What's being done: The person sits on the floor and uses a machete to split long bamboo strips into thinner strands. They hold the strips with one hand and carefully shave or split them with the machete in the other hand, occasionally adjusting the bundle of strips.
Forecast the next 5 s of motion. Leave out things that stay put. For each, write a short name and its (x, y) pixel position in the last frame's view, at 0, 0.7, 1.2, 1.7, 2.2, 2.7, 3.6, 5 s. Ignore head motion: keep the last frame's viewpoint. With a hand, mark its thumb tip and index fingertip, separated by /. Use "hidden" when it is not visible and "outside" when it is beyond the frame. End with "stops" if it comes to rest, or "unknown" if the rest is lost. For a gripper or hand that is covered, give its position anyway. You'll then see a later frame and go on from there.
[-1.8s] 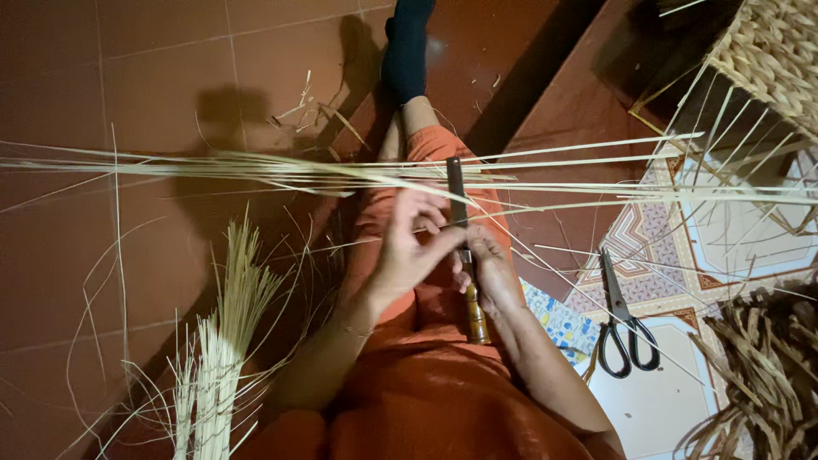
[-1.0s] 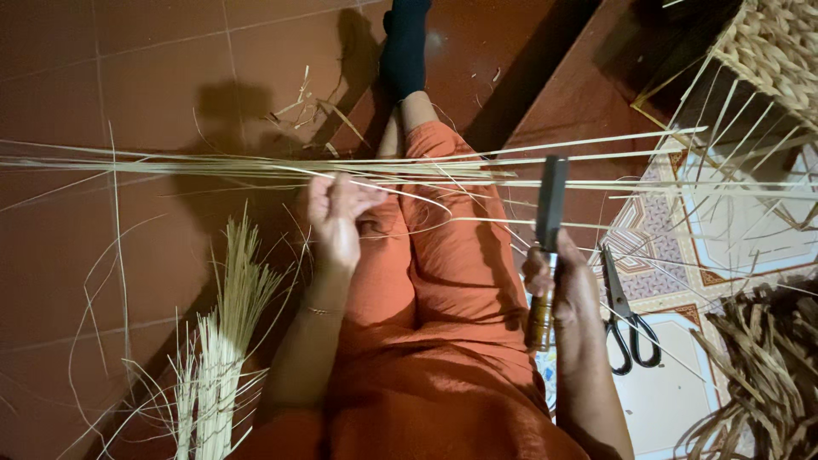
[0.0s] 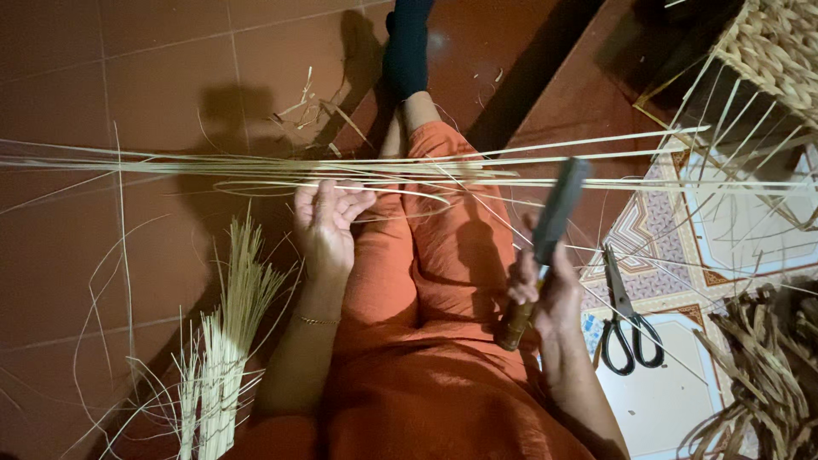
machete with wooden handle: (541, 256) (440, 250) (468, 245) (476, 244) hidden hidden (461, 232) (469, 206)
long bamboo strip: (403, 193) (378, 201) (265, 184) (134, 213) (408, 273) (432, 290) (75, 359) (86, 453)
left hand: (324, 183)/(329, 182) (315, 196)/(321, 194) (149, 203)/(147, 199) outside/(3, 174) (414, 228)/(421, 233) (445, 283)/(452, 282) (67, 376)/(67, 350) outside/(84, 453)
right hand: (566, 239)/(525, 221) (448, 217)/(433, 245) (475, 225)/(459, 221) (483, 223)/(468, 221) (337, 306)/(328, 298) (333, 328)/(323, 304) (461, 211)/(435, 213) (469, 174)/(443, 194)

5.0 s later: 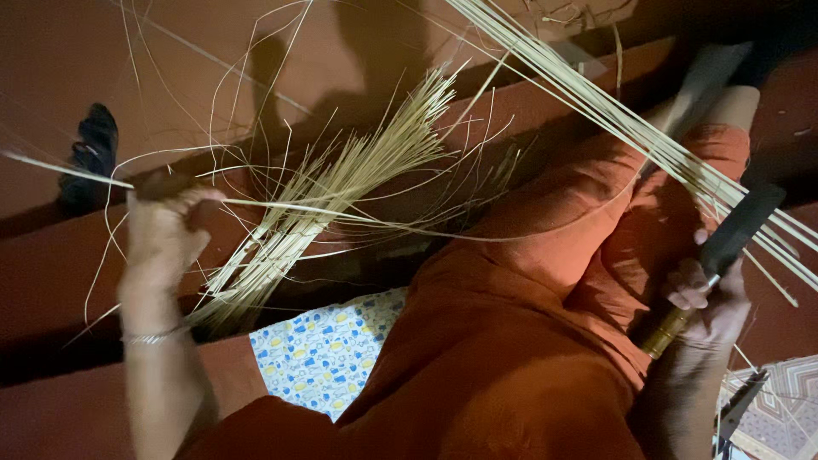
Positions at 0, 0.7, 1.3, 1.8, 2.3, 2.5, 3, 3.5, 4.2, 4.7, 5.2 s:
machete with wooden handle: (713, 271) (712, 275) (715, 279) (701, 295) (768, 455) outside (670, 449) outside outside (721, 423) (702, 410)
long bamboo strip: (224, 199) (170, 239) hidden hidden hidden hidden hidden hidden hidden hidden hidden
thin bamboo strand: hidden hidden hidden hidden hidden hidden (635, 280) (648, 288) (627, 256) (682, 277) (749, 306)
left hand: (205, 231)/(224, 199) (217, 248)/(208, 254) (464, 175)/(435, 131) (439, 237)/(439, 228) (652, 275)/(668, 278) (706, 324)/(726, 322) (661, 367)/(666, 364) (639, 373)/(689, 396) (662, 326)/(667, 332) (726, 365)/(722, 359) (750, 315)/(761, 298)
right hand: (746, 242)/(703, 239) (745, 244)/(704, 240) (754, 243)/(709, 230) (746, 283)/(695, 251) outside/(773, 413) outside/(719, 437) (707, 459)/(676, 408) outside/(727, 448) outside (762, 440)/(718, 389) (731, 420)/(699, 401)

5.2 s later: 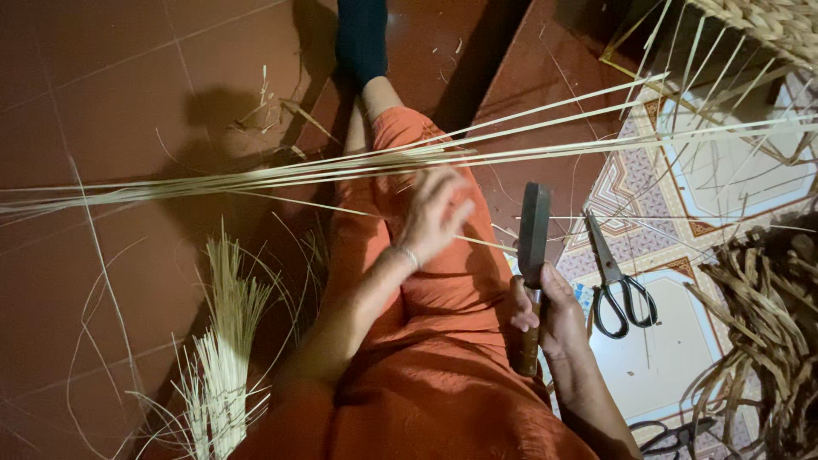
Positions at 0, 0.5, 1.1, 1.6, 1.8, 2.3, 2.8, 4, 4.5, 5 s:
machete with wooden handle: (530, 279) (532, 273) (545, 248) (569, 225) (574, 227) (455, 261) (548, 253) (510, 305) (506, 319) (504, 320)
long bamboo strip: hidden (444, 163) (395, 228) (385, 246) (391, 232) (431, 250) (400, 241) (270, 235) stops
left hand: (476, 198)/(470, 182) (450, 152)/(450, 147) (335, 233)/(334, 226) (224, 280)/(219, 279) (211, 271)/(200, 275) (426, 251)/(424, 237) (399, 243)/(403, 235) (467, 295)/(469, 287) (467, 306)/(468, 296) (468, 307)/(467, 298)
right hand: (549, 266)/(524, 274) (553, 260)/(530, 260) (573, 231)/(527, 210) (598, 211)/(554, 191) (599, 215)/(554, 199) (465, 245)/(441, 257) (568, 250)/(533, 228) (540, 319)/(508, 336) (534, 329)/(498, 322) (535, 334)/(500, 319)

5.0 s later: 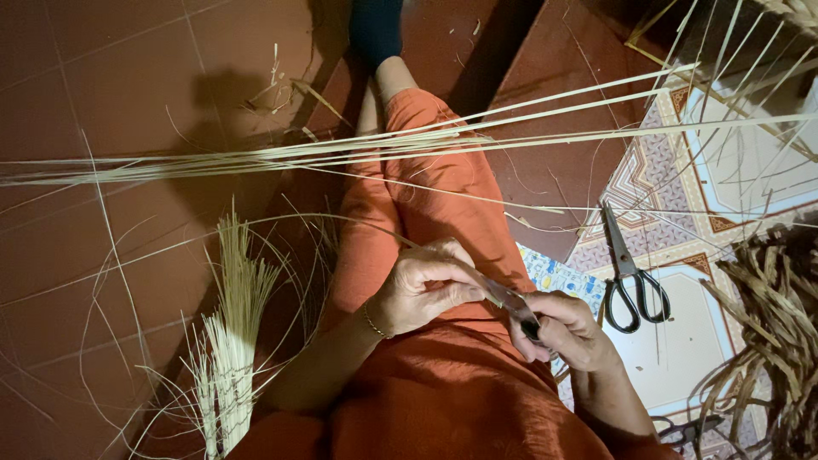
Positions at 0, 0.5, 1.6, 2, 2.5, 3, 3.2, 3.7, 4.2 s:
machete with wooden handle: (518, 310) (515, 314) (518, 292) (520, 284) (498, 284) (520, 281) (499, 282) (529, 273) (515, 275)
long bamboo strip: (281, 217) (281, 217) (295, 266) (319, 247) (339, 271) (367, 271) (385, 279) (456, 269) (467, 269)
left hand: (483, 295)/(482, 286) (483, 299)/(485, 291) (471, 277)/(470, 276) (464, 273)/(460, 264) (474, 280)/(469, 277) (458, 277)/(460, 272) (469, 284)/(469, 279) (455, 273)/(463, 266) (460, 276)/(468, 271)
right hand: (550, 325)/(513, 309) (544, 323)/(510, 305) (540, 302)/(500, 281) (544, 291)/(507, 291) (522, 292)/(482, 286) (546, 288)/(498, 273) (523, 288)/(484, 265) (551, 274)/(507, 264) (535, 276)/(489, 256)

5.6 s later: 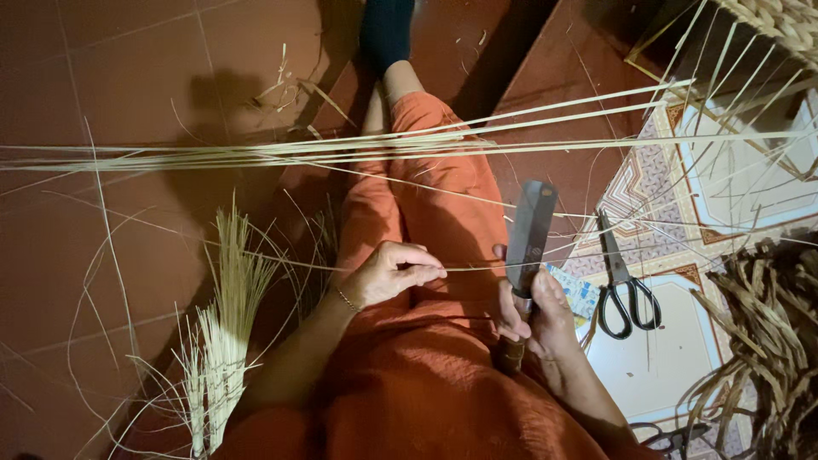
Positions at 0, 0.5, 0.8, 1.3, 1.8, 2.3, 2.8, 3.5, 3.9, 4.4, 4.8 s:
machete with wooden handle: (521, 275) (483, 280) (515, 276) (481, 279) (502, 278) (480, 280) (501, 275) (491, 274) (471, 276) (489, 273) (469, 273)
long bamboo strip: (454, 270) (470, 278) (454, 274) (470, 278) (452, 276) (469, 279) (456, 275) (452, 271) (464, 272) (454, 266) (465, 264)
left hand: (436, 275)/(443, 274) (469, 284)/(470, 282) (435, 275)/(443, 277) (466, 282)/(468, 286) (435, 280)/(441, 282) (464, 283)/(466, 285) (440, 283)/(448, 281) (432, 276)/(438, 278) (457, 276)/(459, 279) (433, 272)/(437, 277) (449, 270)/(450, 273)
right hand: (544, 274)/(499, 253) (501, 279)/(473, 277) (538, 273)/(500, 260) (496, 281)/(469, 274) (522, 273)/(487, 265) (495, 279)/(466, 273) (519, 272)/(483, 266) (510, 271)/(477, 260) (484, 276)/(461, 273) (506, 267)/(471, 263) (486, 267)/(463, 268)

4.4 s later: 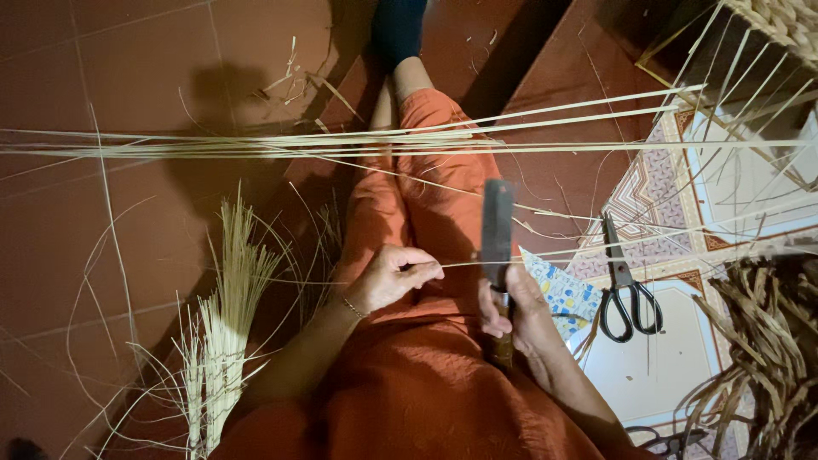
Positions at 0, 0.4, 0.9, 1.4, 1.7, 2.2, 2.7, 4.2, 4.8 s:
machete with wooden handle: (496, 272) (476, 272) (480, 273) (506, 272) (477, 275) (515, 268) (475, 273) (471, 276) (479, 274)
long bamboo strip: (460, 264) (472, 263) (472, 264) (473, 260) (478, 262) (479, 254) (490, 252) (494, 254) (500, 249)
left hand: (439, 270)/(442, 275) (455, 269)/(456, 271) (443, 272)/(448, 274) (422, 269)/(425, 269) (453, 273)/(454, 273) (416, 264)/(419, 264) (445, 262)/(450, 264) (436, 270)/(438, 273) (417, 269)/(421, 274)
right hand: (513, 267)/(478, 262) (493, 266)/(470, 266) (498, 266)/(464, 272) (525, 265)/(492, 262) (493, 273)/(464, 268) (536, 262)/(498, 257) (495, 268)/(459, 261) (487, 271)/(453, 265) (495, 264)/(459, 257)

